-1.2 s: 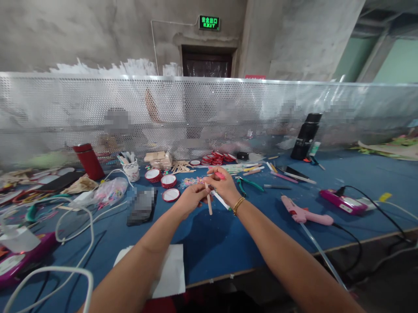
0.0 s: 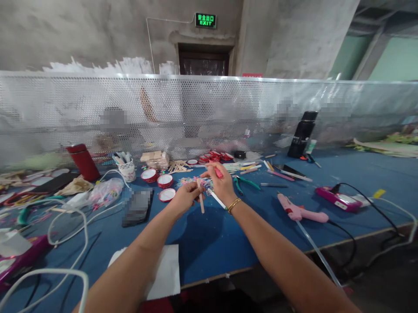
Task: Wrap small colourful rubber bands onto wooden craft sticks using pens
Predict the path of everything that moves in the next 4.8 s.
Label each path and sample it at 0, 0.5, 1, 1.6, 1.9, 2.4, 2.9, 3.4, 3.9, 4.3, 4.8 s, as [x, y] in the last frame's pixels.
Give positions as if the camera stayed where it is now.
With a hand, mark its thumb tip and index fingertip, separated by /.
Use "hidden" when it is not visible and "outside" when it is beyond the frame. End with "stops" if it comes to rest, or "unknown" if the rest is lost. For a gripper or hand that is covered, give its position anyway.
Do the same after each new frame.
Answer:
pink pen: [217, 171] [211, 179] stops
right hand: [209, 167]/[205, 167] [204, 175]/[203, 178] stops

